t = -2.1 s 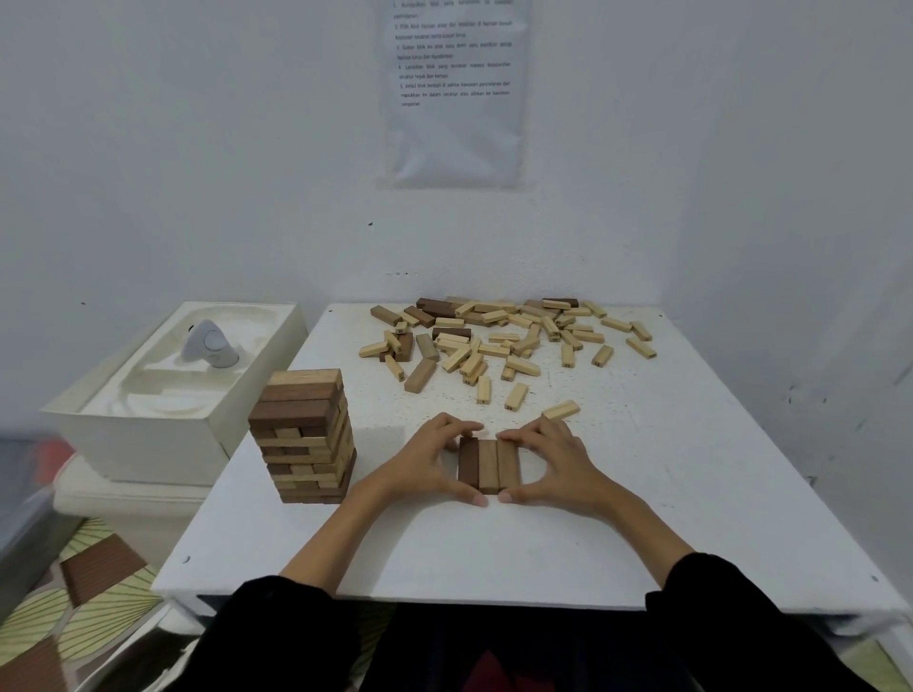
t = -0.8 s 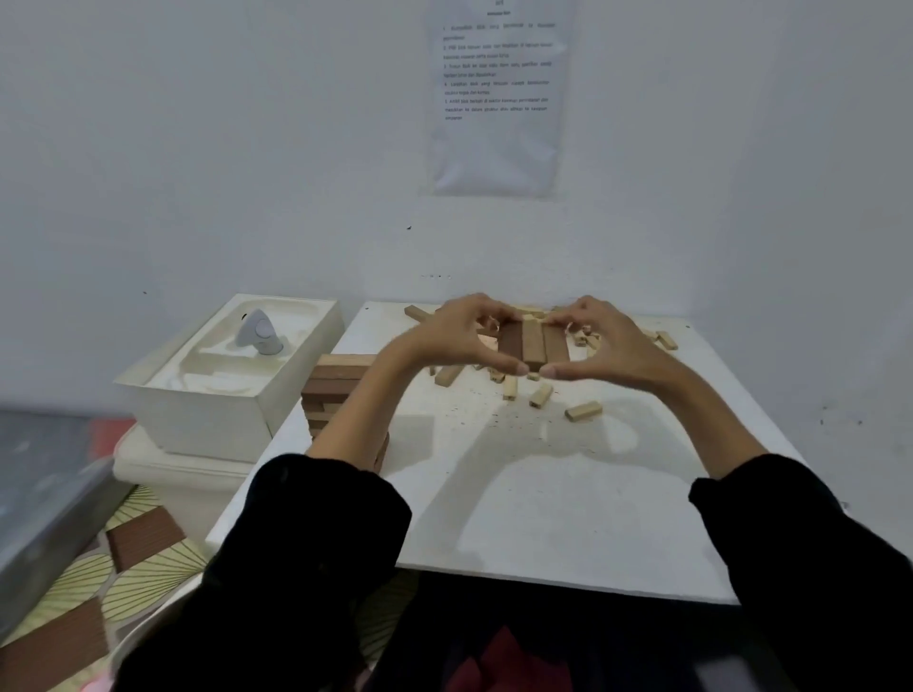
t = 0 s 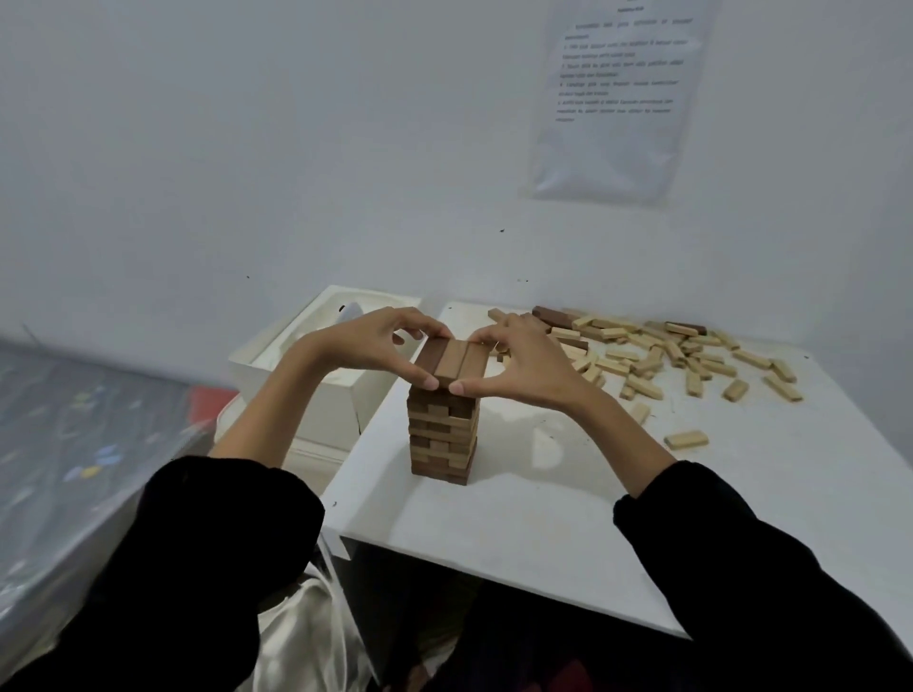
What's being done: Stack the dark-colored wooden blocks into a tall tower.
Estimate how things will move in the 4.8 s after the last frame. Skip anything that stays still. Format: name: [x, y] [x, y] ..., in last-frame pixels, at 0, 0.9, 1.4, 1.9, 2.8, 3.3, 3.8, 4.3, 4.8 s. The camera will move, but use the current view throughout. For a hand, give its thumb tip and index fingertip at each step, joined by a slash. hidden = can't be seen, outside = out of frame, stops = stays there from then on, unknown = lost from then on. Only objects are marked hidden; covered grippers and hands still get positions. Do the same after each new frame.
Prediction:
reddish-brown wooden block: hidden hidden hidden hidden hidden [518, 337] [500, 339] [500, 341] [520, 343]
tan wooden block: [545, 353] [545, 353] [545, 353] [545, 353] [545, 353] [545, 353] [545, 353] [543, 350] [571, 322]
dark brown wooden block: [571, 342] [571, 342] [571, 342] [571, 342] [571, 342] [571, 342] [564, 317] [541, 335] [581, 320]
left hand: [439, 384]/[456, 342] [432, 393]/[450, 351] [433, 392]/[451, 347] [467, 325]/[474, 317] [561, 369]/[566, 358] [523, 344]/[529, 339] [516, 345]/[518, 340] [506, 346]/[510, 340] [524, 365]/[516, 350]
right hand: [451, 384]/[465, 336] [444, 393]/[460, 344] [445, 391]/[461, 341] [509, 337]/[503, 341] [651, 393]/[643, 376] [584, 336]/[571, 327] [564, 334]/[549, 294] [532, 362]/[532, 340] [571, 338]/[566, 309]

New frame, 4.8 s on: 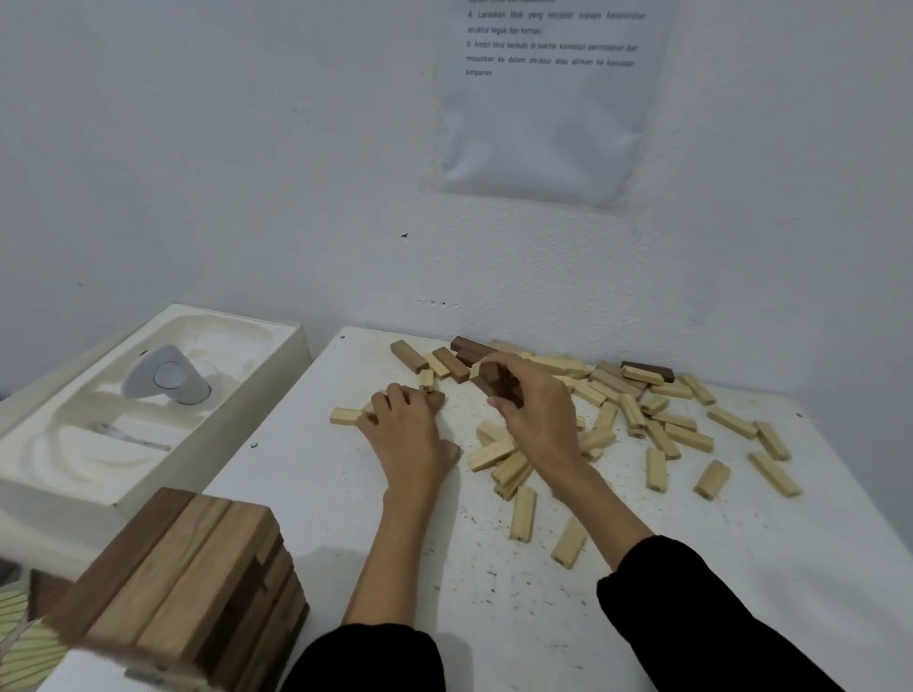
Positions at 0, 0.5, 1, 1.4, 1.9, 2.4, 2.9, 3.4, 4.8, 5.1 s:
reddish-brown wooden block: [424, 399] [517, 434] [508, 624] outside [542, 670] [538, 670] [540, 678] [540, 687] [537, 649] [539, 651]
tan wooden block: [486, 381] [586, 495] outside outside outside outside outside outside [536, 683] [537, 684]
dark brown wooden block: [501, 378] [607, 501] [585, 691] outside outside outside outside outside outside outside
left hand: [427, 434]/[417, 411] [510, 445]/[510, 396] [522, 643]/[528, 579] outside/[528, 633] outside/[560, 623] outside/[474, 602] outside/[491, 600] outside/[486, 607] outside/[515, 624] outside/[513, 630]
right hand: [488, 402]/[482, 360] [581, 524]/[581, 465] outside/[575, 634] outside/[616, 637] outside/[603, 652] outside/[628, 658] outside/[592, 622] outside/[593, 636] outside/[566, 635] outside/[566, 646]

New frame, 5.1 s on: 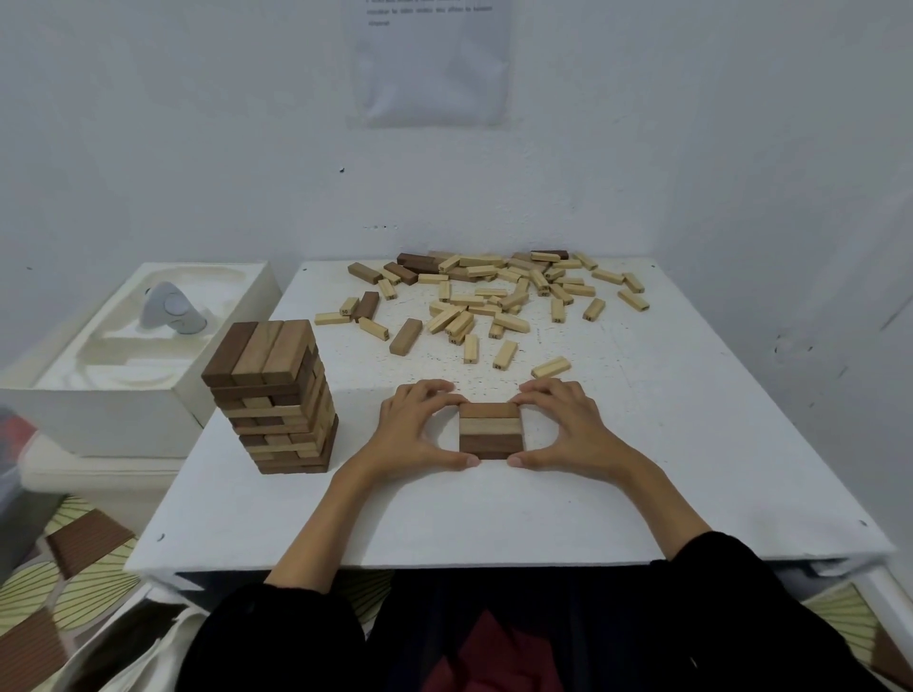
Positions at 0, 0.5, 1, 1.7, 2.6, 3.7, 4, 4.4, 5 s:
reddish-brown wooden block: [489, 410] [499, 366] [465, 246] [253, 308] [262, 316] stops
tan wooden block: [491, 425] [501, 381] [466, 265] [247, 325] [255, 331] stops
dark brown wooden block: [491, 445] [502, 401] [468, 288] [240, 345] [248, 351] stops
medium brown wooden block: [401, 273] [401, 273] [401, 273] [401, 273] [401, 273] [401, 273] [401, 273] [399, 272] [418, 246]
left hand: [477, 459]/[471, 400] [488, 417]/[481, 353] [454, 311]/[440, 238] [215, 373]/[233, 299] [228, 373]/[247, 309] [402, 280]/[398, 269] [372, 291]/[359, 289] [374, 299]/[362, 299] [371, 298]/[360, 297]
right hand: [507, 459]/[504, 400] [516, 422]/[519, 359] [482, 313]/[489, 244] [267, 361]/[284, 299] [271, 367]/[294, 301] [478, 278]/[473, 262] [428, 268]/[425, 259] [402, 273]/[407, 269] [410, 247]/[415, 244]

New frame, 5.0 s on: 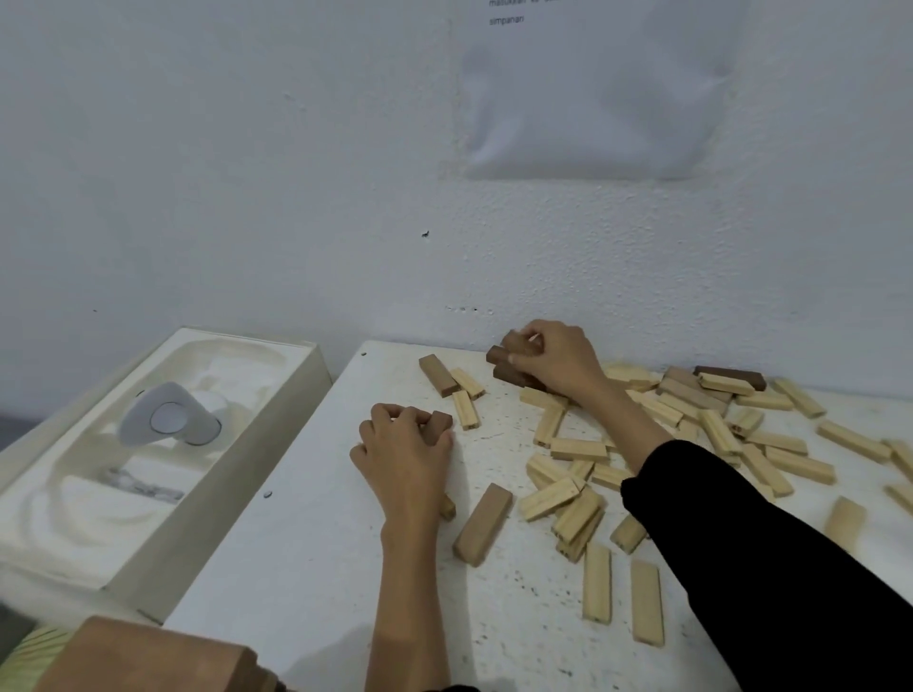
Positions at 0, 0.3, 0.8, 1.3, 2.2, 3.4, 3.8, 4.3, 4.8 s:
brown wooden block: [437, 427] [443, 425] [443, 422] [481, 420] outside outside outside outside outside
dark brown wooden block: [514, 374] [506, 373] [498, 397] [578, 416] outside outside outside outside outside
medium brown wooden block: [521, 345] [515, 365] [522, 389] [625, 421] outside outside outside outside outside
left hand: [441, 423]/[426, 415] [447, 422]/[436, 416] [451, 418]/[437, 412] [492, 424]/[483, 415] outside outside outside outside outside
right hand: [508, 348]/[516, 340] [524, 368]/[525, 359] [522, 399]/[511, 381] [605, 430]/[597, 391] outside outside outside outside outside

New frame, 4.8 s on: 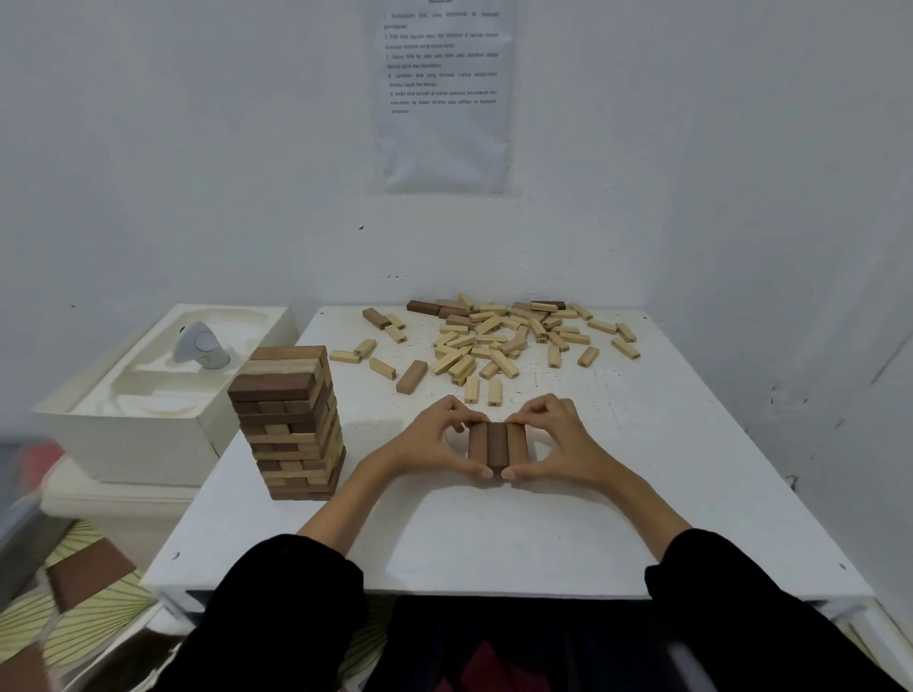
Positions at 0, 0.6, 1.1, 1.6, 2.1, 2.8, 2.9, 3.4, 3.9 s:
brown wooden block: [478, 445] [449, 322] [284, 330] [251, 360] [248, 362] [243, 366] [243, 366] [243, 366] hidden
dark brown wooden block: [498, 445] [474, 321] [311, 327] [276, 356] [273, 360] [270, 364] [270, 364] [270, 364] hidden
medium brown wooden block: [518, 445] [499, 320] [338, 326] [301, 354] [299, 356] [298, 362] [298, 362] [298, 362] hidden
left hand: [492, 473]/[492, 421] [469, 353]/[469, 300] [295, 355]/[320, 310] [255, 386]/[286, 339] [257, 396]/[284, 342] [292, 337]/[311, 311] [321, 309]/[328, 290] [480, 351]/[480, 344] [452, 315]/[467, 311]
right hand: [498, 477]/[501, 420] [479, 353]/[477, 298] [310, 352]/[328, 302] [276, 378]/[297, 333] [272, 385]/[294, 330] [321, 352]/[331, 300] [361, 345]/[370, 290] [501, 359]/[499, 338] [540, 311]/[532, 300]

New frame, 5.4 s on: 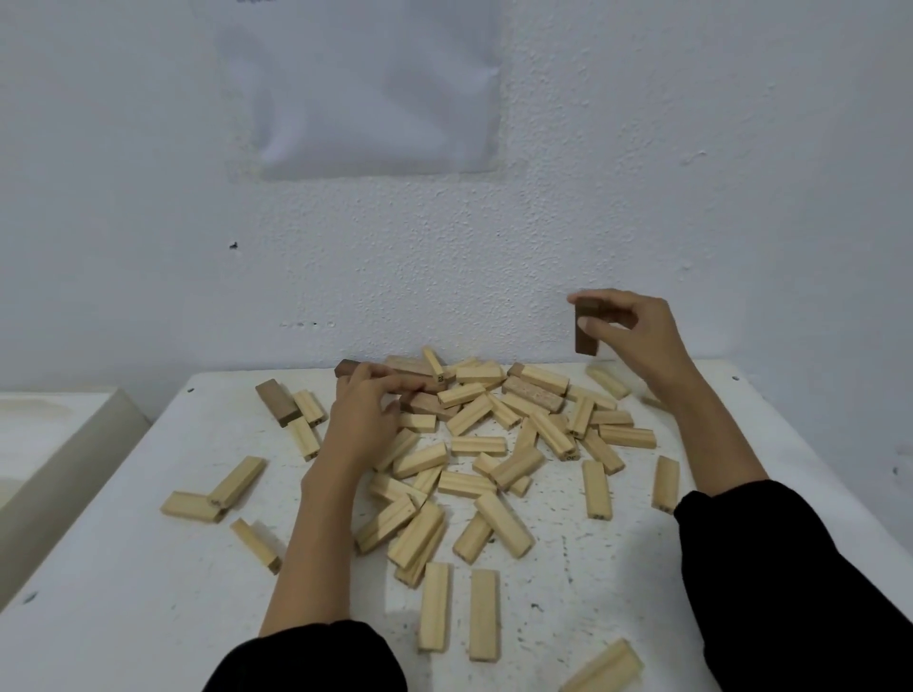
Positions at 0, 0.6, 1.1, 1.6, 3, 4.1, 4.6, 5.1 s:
dark brown wooden block: [588, 325] [577, 374] [546, 379] [536, 368] outside outside outside outside
medium brown wooden block: [429, 405] [429, 405] [429, 405] [422, 406] outside outside outside outside
tan wooden block: [539, 378] [539, 378] [530, 386] [516, 385] outside outside outside outside
left hand: [389, 402]/[420, 380] [401, 396]/[424, 376] [404, 401]/[434, 377] [415, 406]/[410, 392] outside outside outside outside
right hand: [580, 324]/[570, 298] [565, 382]/[546, 386] [512, 400]/[519, 377] [513, 397]/[492, 377] outside outside outside outside

